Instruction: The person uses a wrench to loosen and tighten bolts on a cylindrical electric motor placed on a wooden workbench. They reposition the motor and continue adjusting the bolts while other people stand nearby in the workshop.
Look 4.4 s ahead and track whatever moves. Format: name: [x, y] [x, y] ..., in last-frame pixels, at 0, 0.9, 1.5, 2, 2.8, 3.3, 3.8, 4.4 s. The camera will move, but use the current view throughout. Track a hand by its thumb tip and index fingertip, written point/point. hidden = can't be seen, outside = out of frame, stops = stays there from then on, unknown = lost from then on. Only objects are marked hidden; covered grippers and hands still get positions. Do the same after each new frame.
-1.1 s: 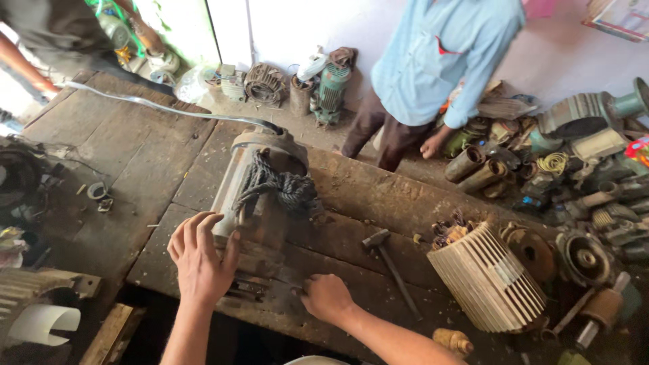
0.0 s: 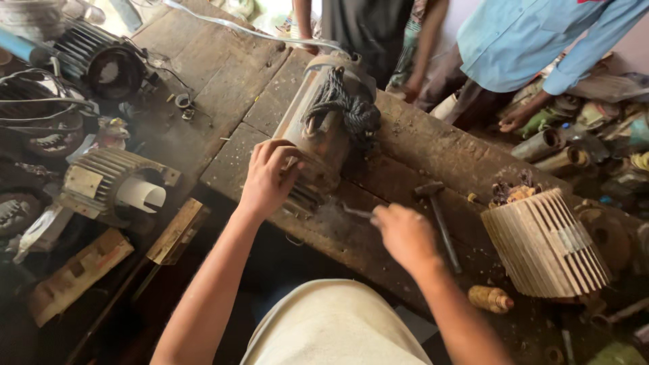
metal wrench: [369, 216] [356, 191] [349, 201] [345, 193] [350, 199] [361, 205] [372, 235] [351, 211]
left hand: [302, 163]/[297, 150] [314, 191]/[318, 150] [318, 189]/[317, 144] [319, 187]/[317, 145] [318, 187]/[314, 146] [319, 183]/[313, 143] [316, 179]/[316, 141] [316, 189]/[316, 140]
right hand: [375, 219]/[378, 217] [335, 188]/[344, 192] [335, 200]/[340, 192] [340, 196]/[358, 204] [350, 203]/[365, 208] [348, 220]/[371, 218] [370, 243]/[383, 237] [351, 217]/[360, 214]

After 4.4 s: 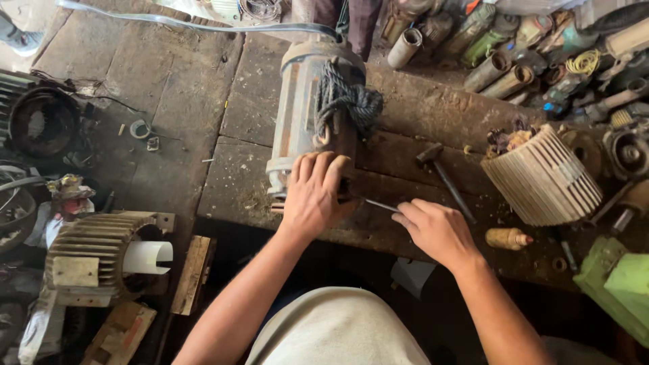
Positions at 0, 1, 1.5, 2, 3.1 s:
left hand: [355, 202]/[343, 155] [362, 201]/[343, 163] [373, 196]/[362, 168] [373, 196]/[357, 164] [351, 199]/[335, 177]
right hand: [396, 215]/[402, 209] [402, 231]/[420, 221] [387, 191]/[402, 185] unknown

